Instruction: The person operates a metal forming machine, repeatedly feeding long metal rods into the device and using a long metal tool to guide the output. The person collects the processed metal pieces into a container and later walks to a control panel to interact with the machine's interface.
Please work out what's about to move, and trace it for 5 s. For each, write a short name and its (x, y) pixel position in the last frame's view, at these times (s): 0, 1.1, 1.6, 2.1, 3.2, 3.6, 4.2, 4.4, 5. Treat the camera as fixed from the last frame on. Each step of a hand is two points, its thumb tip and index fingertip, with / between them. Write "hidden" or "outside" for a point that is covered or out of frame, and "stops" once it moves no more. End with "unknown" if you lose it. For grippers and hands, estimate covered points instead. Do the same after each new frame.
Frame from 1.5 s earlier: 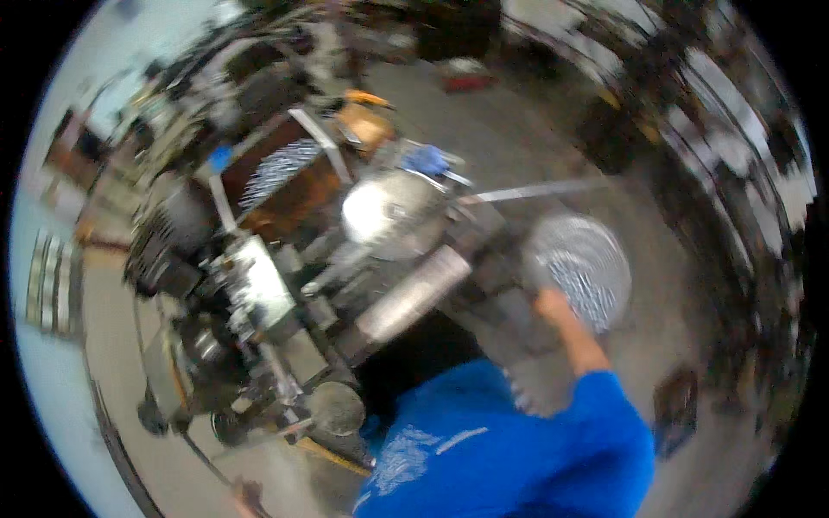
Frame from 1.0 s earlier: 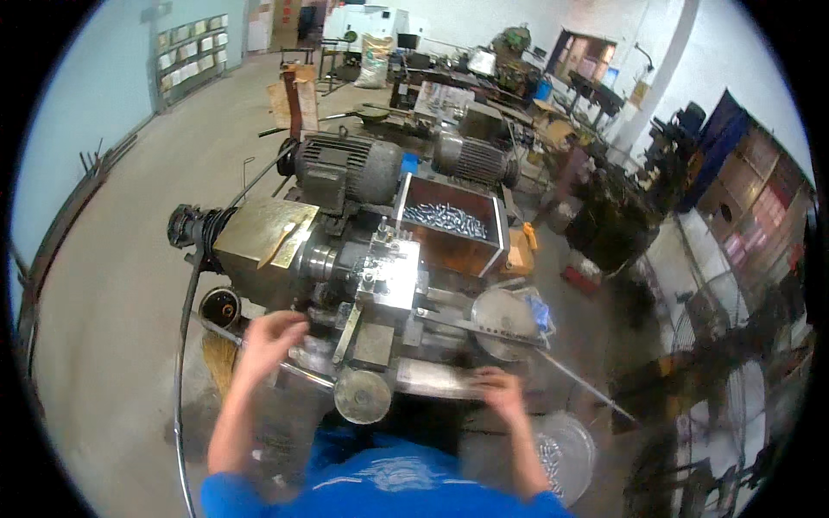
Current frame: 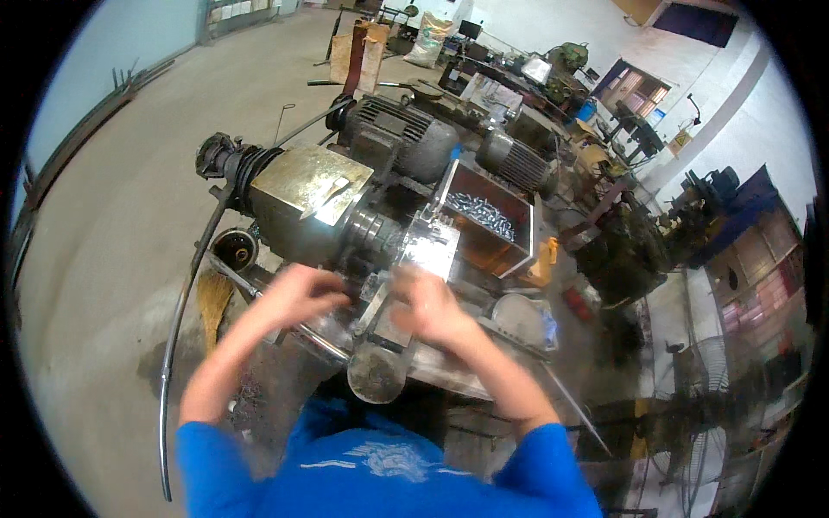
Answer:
long bent steel clamp lever: (177, 324) (137, 287) (159, 293) stops
chrome lever with round hub: (293, 324) (293, 324) (293, 324) (266, 307) (262, 296) (267, 303) stops
straight steel feed lever: (578, 409) (578, 409) (578, 409) (582, 409) (490, 426) (549, 418) (572, 414) stops
left hand: (340, 300)/(335, 290) (120, 324)/(118, 318) (217, 299)/(210, 295) (244, 317)/(243, 312) (241, 270)/(237, 273) (245, 277)/(242, 276) (259, 322)/(247, 316) (272, 324)/(262, 324) (238, 316)/(235, 306)
right hand: (400, 310)/(396, 291) (383, 255)/(386, 251) (406, 278)/(403, 259) (559, 397)/(568, 386) (463, 462)/(461, 454) (549, 443)/(556, 439) (487, 434)/(497, 423) (475, 432)/(478, 423) (458, 304)/(456, 282)

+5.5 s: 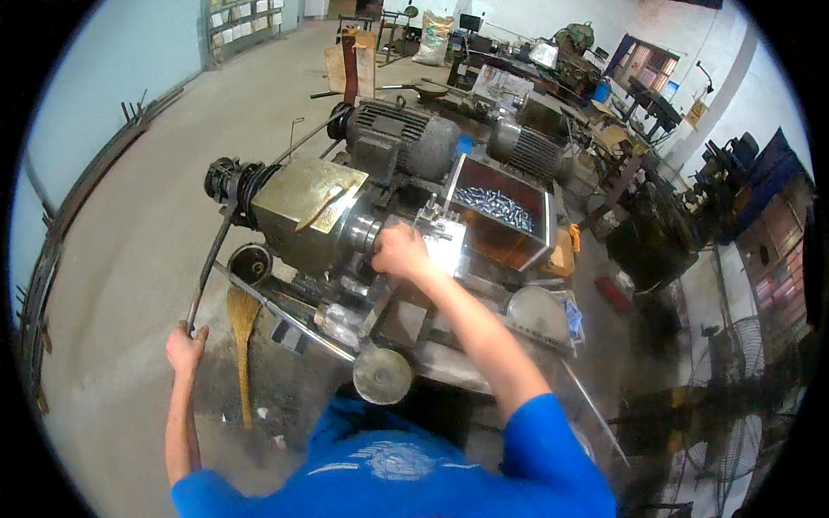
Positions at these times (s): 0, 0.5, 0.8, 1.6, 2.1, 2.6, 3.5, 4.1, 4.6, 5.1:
long bent steel clamp lever: (192, 317) (203, 306) (205, 304) (205, 287) (201, 282) (200, 296) (205, 299) stops
small silver metal piece: (381, 241) (435, 213) (491, 185) hidden hidden hidden hidden hidden hidden hidden
left hand: (205, 329)/(188, 330) (218, 323)/(216, 324) (217, 315)/(216, 317) (204, 297)/(204, 295) (201, 292)/(199, 299) (193, 296)/(189, 304) (213, 301)/(209, 306) stops
right hand: (385, 259)/(387, 250) (448, 240)/(451, 239) (517, 207)/(520, 170) (548, 419)/(577, 396) (530, 434)/(554, 420) (540, 450)/(544, 450) (535, 443)/(539, 442) (532, 449)/(538, 446) (530, 450)/(533, 453) (519, 448)/(532, 446)

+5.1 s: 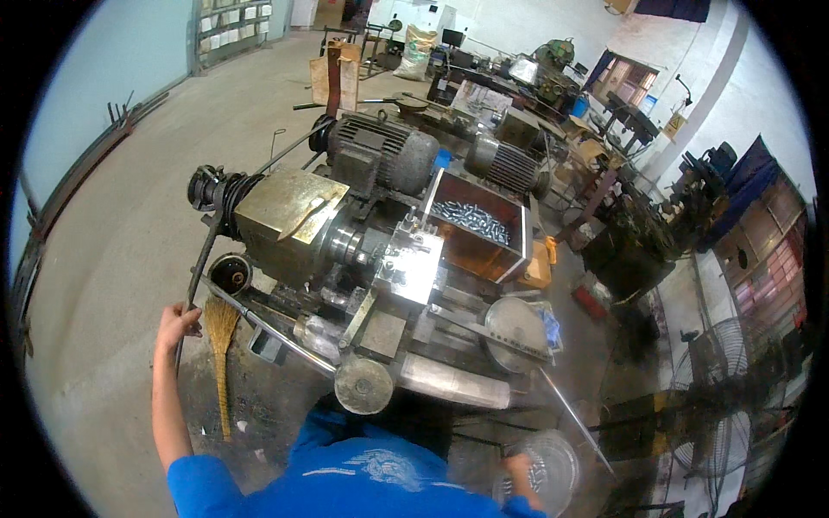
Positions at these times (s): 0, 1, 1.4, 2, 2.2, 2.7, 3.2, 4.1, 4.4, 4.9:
long bent steel clamp lever: (189, 306) (186, 305) (183, 306) (177, 330) (175, 339) (131, 321) (145, 331) stops
chrome lever with round hub: (264, 326) (264, 326) (264, 326) (264, 326) (264, 326) (264, 326) (264, 326) (249, 319) stops
straight steel feed lever: (575, 418) (575, 418) (575, 418) (575, 418) (575, 418) (575, 418) (575, 418) (521, 436) (498, 438) (550, 424)
left hand: (197, 311)/(195, 315) (198, 312)/(195, 317) (200, 312)/(198, 317) (178, 385)/(168, 370) (173, 392)/(168, 386) (125, 347)/(126, 342) (261, 350)/(257, 345) (229, 288)/(225, 288) (231, 288)/(228, 287) (243, 338)/(236, 334)
right hand: (501, 458)/(514, 455) (391, 287)/(387, 272) (371, 270)/(373, 265) (356, 258)/(363, 252) (358, 263)/(367, 258) (362, 262)/(366, 258) (480, 332)/(476, 312) (508, 469)/(511, 465) (486, 464)/(478, 465) (551, 446)/(561, 438)

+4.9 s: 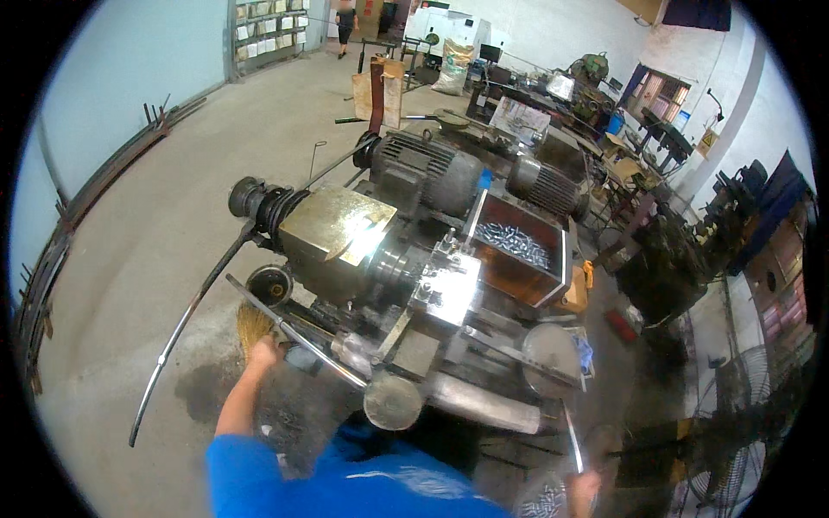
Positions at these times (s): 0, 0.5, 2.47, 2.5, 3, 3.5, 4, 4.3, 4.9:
long bent steel clamp lever: (175, 334) (175, 334) (178, 328) (178, 329) (186, 332) (211, 364) stops
straight steel feed lever: (575, 451) (602, 436) hidden hidden hidden hidden hidden hidden hidden
left hand: (279, 346)/(272, 342) (298, 360)/(295, 355) (185, 347)/(181, 348) (185, 347)/(181, 347) (196, 361)/(191, 359) (236, 383)/(234, 385) (229, 379)/(224, 380) stops
right hand: (573, 472)/(584, 465) (590, 438)/(607, 424) (415, 290)/(416, 283) stops

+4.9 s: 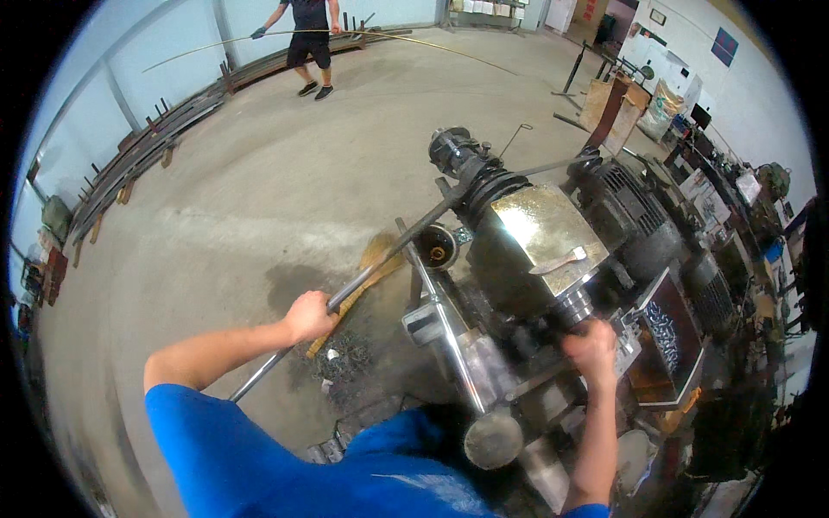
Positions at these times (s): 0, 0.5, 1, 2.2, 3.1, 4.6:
long bent steel clamp lever: (339, 298) (338, 300) (333, 299) (329, 303) (321, 312) hidden
left hand: (332, 316)/(330, 313) (330, 317)/(329, 316) (331, 318)/(330, 315) (332, 318)/(328, 313) (334, 314)/(330, 310) (385, 257)/(383, 266)
right hand: (574, 338)/(578, 332) (575, 340)/(581, 331) (578, 339)/(580, 331) (578, 336)/(583, 333) (580, 334)/(585, 324) (531, 495)/(539, 487)

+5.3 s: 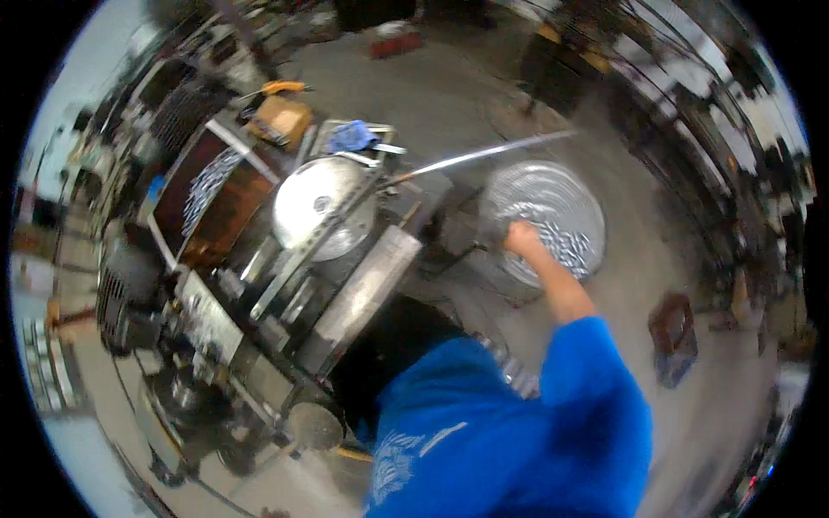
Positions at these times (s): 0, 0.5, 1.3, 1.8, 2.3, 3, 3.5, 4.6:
long bent steel clamp lever: (227, 501) outside outside outside outside outside outside outside
shiny steel tool block on slide: (210, 317) (210, 317) (210, 317) (210, 317) (210, 317) hidden hidden (260, 246)
small silver metal piece: hidden hidden (320, 346) (229, 320) (220, 316) hidden hidden (224, 324)
left hand: (262, 505)/(268, 503) (275, 517)/(263, 517) (283, 410)/(293, 410) (242, 494)/(236, 487) outside outside outside (272, 467)/(273, 464)
right hand: (509, 242)/(514, 235) (511, 237)/(512, 233) (316, 421)/(296, 417) (233, 379)/(220, 378) (214, 360)/(209, 355) (203, 354)/(200, 345) (204, 362)/(201, 353) (526, 156)/(530, 143)

